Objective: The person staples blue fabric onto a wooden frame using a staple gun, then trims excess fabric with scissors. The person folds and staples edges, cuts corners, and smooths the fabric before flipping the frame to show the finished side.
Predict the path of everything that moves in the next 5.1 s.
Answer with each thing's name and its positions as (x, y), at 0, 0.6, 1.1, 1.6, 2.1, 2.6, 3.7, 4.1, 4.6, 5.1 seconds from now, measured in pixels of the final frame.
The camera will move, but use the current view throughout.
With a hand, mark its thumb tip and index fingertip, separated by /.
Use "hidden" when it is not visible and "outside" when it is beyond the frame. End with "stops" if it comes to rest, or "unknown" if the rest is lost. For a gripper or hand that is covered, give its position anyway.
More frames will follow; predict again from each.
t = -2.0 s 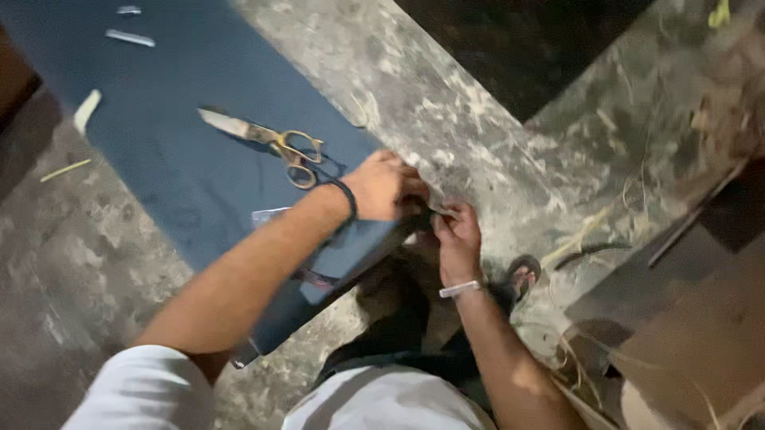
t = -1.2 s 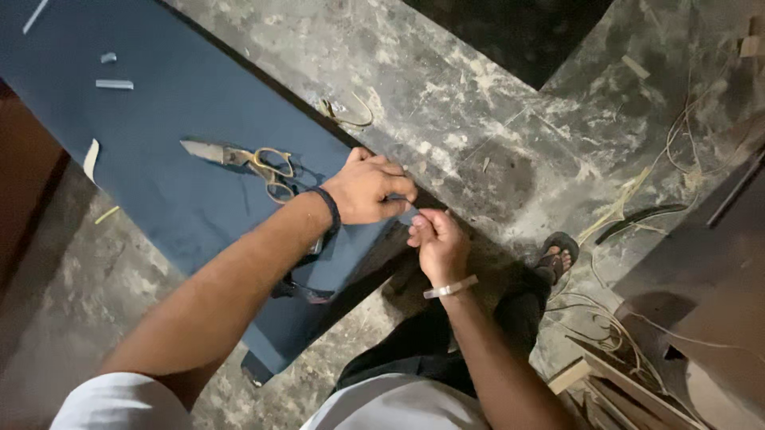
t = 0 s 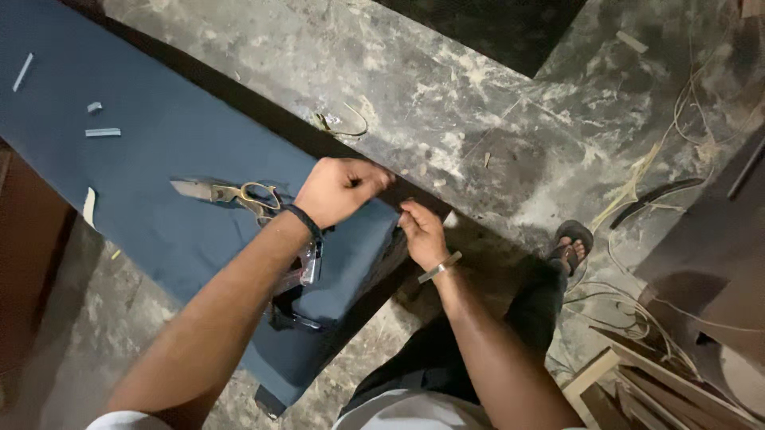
chrome staple gun with red handle: (296, 282) (296, 282) (296, 282) (296, 282) (293, 272) (315, 219) (452, 229) (431, 228) (447, 211) (451, 211)
left hand: (384, 178)/(387, 179) (407, 195)/(399, 207) (386, 205)/(396, 202) (387, 237)/(397, 218) (401, 242)/(387, 230) (401, 242)/(387, 227) (400, 243)/(391, 249) (396, 243)/(388, 251) (400, 232)/(390, 241) (397, 241)/(389, 238)
right hand: (403, 214)/(402, 207) (403, 222)/(403, 220) (409, 249)/(419, 251) (413, 188)/(409, 183) (285, 344)/(274, 284) (333, 275)/(305, 204) (453, 252)/(443, 218) (452, 249)/(432, 212) (447, 245)/(439, 216) (460, 245)/(440, 222)

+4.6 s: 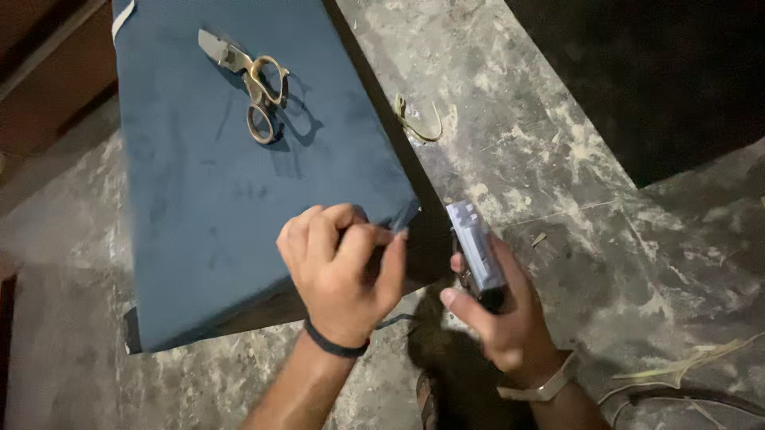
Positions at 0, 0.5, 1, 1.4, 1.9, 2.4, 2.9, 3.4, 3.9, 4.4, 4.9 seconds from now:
large brass-handled scissors: (249, 73) (249, 73) (249, 73) (249, 73) (249, 73) (249, 73) (249, 73) (249, 73) (255, 58) (320, 90) (446, 261)
chrome staple gun with red handle: (476, 254) (481, 257) (478, 271) (447, 279) (432, 267) (437, 269) (472, 269) (250, 163) (235, 169) stops
left hand: (402, 233)/(380, 235) (390, 241)/(382, 231) (387, 243)/(376, 251) (370, 252)/(385, 235) (368, 250)/(381, 240) (366, 248)/(381, 241) (373, 246)/(384, 237) (403, 284)/(408, 240) (381, 307)/(385, 295) (363, 294)/(363, 293) (360, 274)/(377, 265)
right hand: (451, 294)/(462, 253) (468, 305)/(461, 259) (455, 312)/(468, 264) (450, 307)/(457, 251) (441, 294)/(442, 238) (444, 284)/(445, 245) (454, 299)/(475, 261) (248, 241)/(222, 176) (282, 92)/(277, 69) (356, 124)/(376, 109) (400, 309)/(425, 313)

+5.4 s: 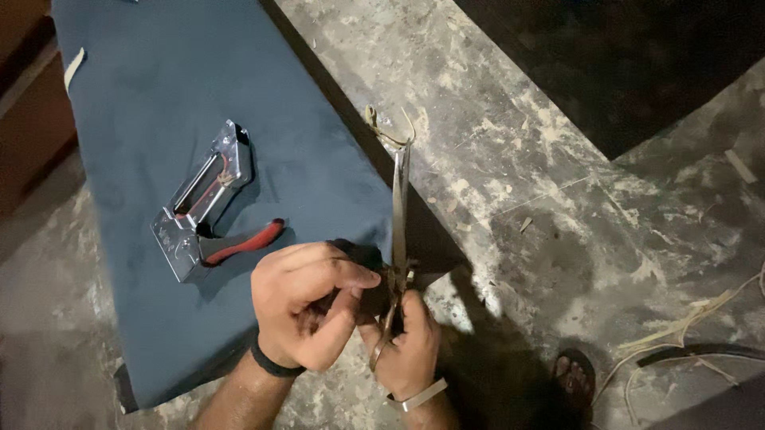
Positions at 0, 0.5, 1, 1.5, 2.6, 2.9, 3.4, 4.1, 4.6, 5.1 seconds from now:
large brass-handled scissors: (398, 257) (430, 275) (280, 66) (222, 73) stops
left hand: (347, 296)/(364, 281) (345, 294)/(359, 279) (344, 312)/(342, 301) (342, 255)/(355, 238) (391, 232)/(410, 221) (400, 228)/(409, 216) (393, 163)/(391, 165) (424, 185)/(402, 204) (417, 183)/(404, 206) (416, 184)/(402, 205)
right hand: (357, 311)/(384, 295) (388, 317)/(395, 317) (296, 132)/(340, 113) (399, 169)/(427, 160) (401, 243)/(414, 243) (413, 230)/(410, 230) (401, 221)/(404, 220) (406, 222)/(408, 219) (382, 244)/(395, 254) (399, 225)/(392, 258)

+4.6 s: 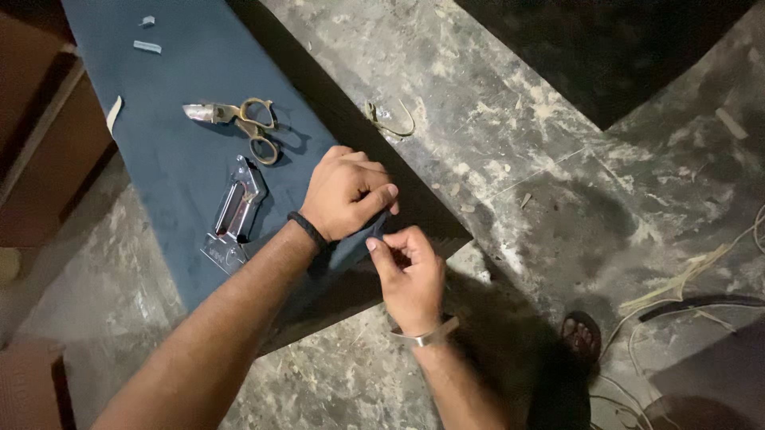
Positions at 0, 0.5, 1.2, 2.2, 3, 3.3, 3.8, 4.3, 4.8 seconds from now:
left hand: (392, 194)/(385, 211) (391, 194)/(384, 209) (382, 210)/(383, 209) (387, 201)/(382, 202) (396, 207)/(389, 204) (408, 199)/(385, 209) (403, 196)/(376, 204) (396, 193)/(379, 195) (396, 205)/(389, 198)
right hand: (372, 240)/(384, 247) (386, 223)/(383, 250) (398, 230)/(395, 255) (393, 221)/(401, 222) (403, 224)/(410, 227) (397, 210)/(390, 209) (398, 205)/(393, 200) (221, 199)/(213, 156) (271, 260)/(238, 223)

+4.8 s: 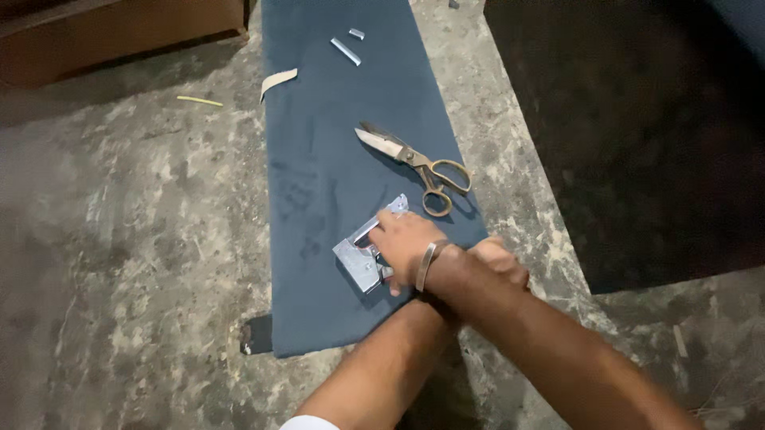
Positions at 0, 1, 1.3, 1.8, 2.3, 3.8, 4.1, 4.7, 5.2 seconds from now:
chrome staple gun with red handle: (372, 245) (501, 358) (484, 354) (495, 352) (500, 345) (505, 362) (522, 343) (468, 354) (466, 348)
left hand: (510, 301)/(500, 290) (524, 276)/(523, 273) (525, 277)/(523, 275) (520, 275)/(521, 272) (523, 263)/(526, 259) (502, 254)/(516, 240) (504, 254)/(517, 239) (511, 250)/(519, 244) (511, 251)/(517, 246)
right hand: (397, 289)/(381, 244) (517, 340)/(489, 340) (486, 326)/(467, 336) (488, 324)/(480, 339) (498, 322)/(483, 328) (497, 336)/(478, 347) (504, 326)/(501, 341) (446, 378)/(439, 351) (440, 348)/(436, 343)

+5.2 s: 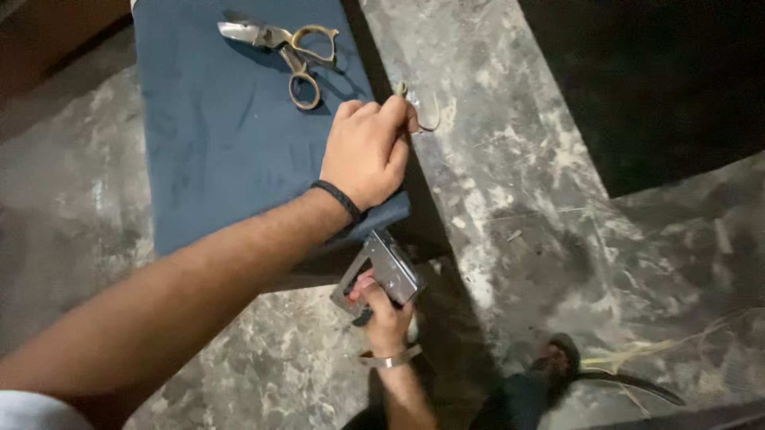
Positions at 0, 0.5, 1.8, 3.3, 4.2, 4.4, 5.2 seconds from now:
large brass-handled scissors: (285, 44) (285, 44) (270, 87) hidden hidden hidden outside
chrome staple gun with red handle: (380, 274) (515, 301) outside outside stops
medium silver staple strip: hidden outside outside outside (155, 2) (170, 13) hidden
left hand: (402, 136)/(408, 126) (397, 141)/(398, 131) (291, 66)/(231, 71) outside outside outside outside
right hand: (364, 278)/(362, 273) (493, 326)/(502, 303) outside outside outside outside outside

